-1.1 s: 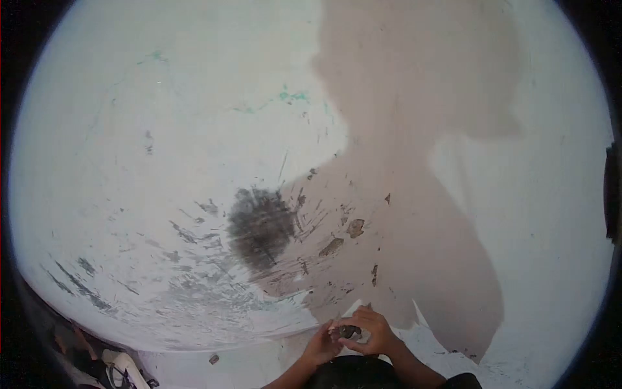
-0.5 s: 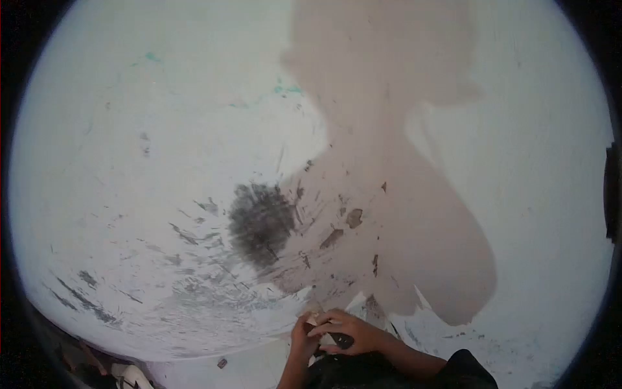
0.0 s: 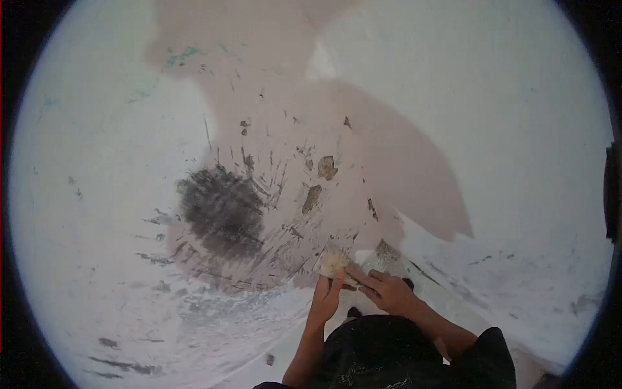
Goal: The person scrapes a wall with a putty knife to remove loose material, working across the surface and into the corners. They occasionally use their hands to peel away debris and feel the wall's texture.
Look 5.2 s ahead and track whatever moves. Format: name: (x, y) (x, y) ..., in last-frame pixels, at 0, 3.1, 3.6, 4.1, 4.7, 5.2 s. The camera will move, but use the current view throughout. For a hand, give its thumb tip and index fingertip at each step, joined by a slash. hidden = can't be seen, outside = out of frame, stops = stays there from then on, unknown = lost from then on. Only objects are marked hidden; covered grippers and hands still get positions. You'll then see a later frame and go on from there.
putty knife with black handle: (342, 271) hidden hidden (323, 171) (358, 180) (341, 174)

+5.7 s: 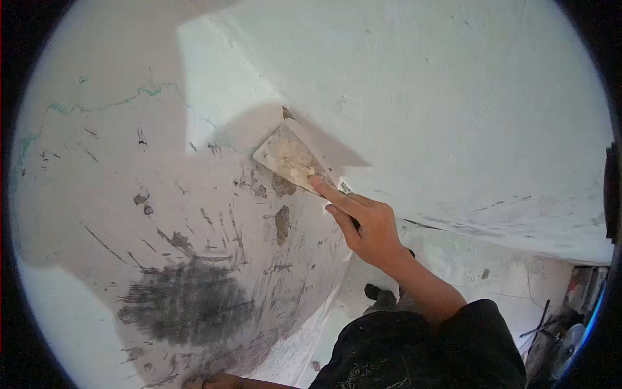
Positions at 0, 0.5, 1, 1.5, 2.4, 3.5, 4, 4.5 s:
putty knife with black handle: (309, 176) (321, 176) (332, 182) (307, 188) (304, 199) (297, 198) (302, 194) (293, 202)
left hand: outside/(196, 379) outside/(196, 381) outside/(198, 385) outside/(200, 387) outside outside stops
right hand: (334, 211)/(321, 182) (343, 212)/(333, 183) (348, 224)/(342, 190) (330, 231)/(318, 204) (328, 239)/(315, 210) (319, 234)/(308, 204) (320, 237)/(313, 210) (312, 239)/(302, 207)

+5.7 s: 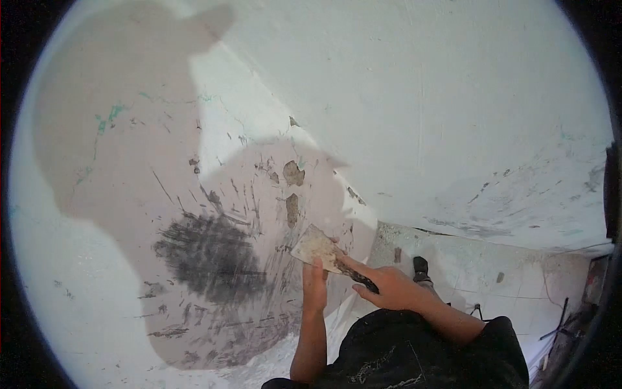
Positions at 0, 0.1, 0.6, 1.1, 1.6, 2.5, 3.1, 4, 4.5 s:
putty knife with black handle: (330, 259) (336, 258) (352, 241) (340, 206) (303, 192) (269, 203) (274, 189) (266, 203) (266, 203)
left hand: (314, 256)/(324, 242) (314, 253)/(325, 246) (336, 243)/(340, 229) (347, 258)/(349, 257) (325, 239)/(311, 228) (257, 240)/(259, 233) (263, 227)/(263, 221) (258, 240)/(258, 228) (258, 241)/(257, 229)
right hand: (360, 290)/(346, 258) (363, 288)/(350, 254) (362, 256)/(357, 230) (335, 203)/(328, 187) (293, 188)/(293, 154) (283, 191)/(278, 159) (282, 184)/(286, 165) (271, 208)/(279, 158) (272, 212)/(280, 157)

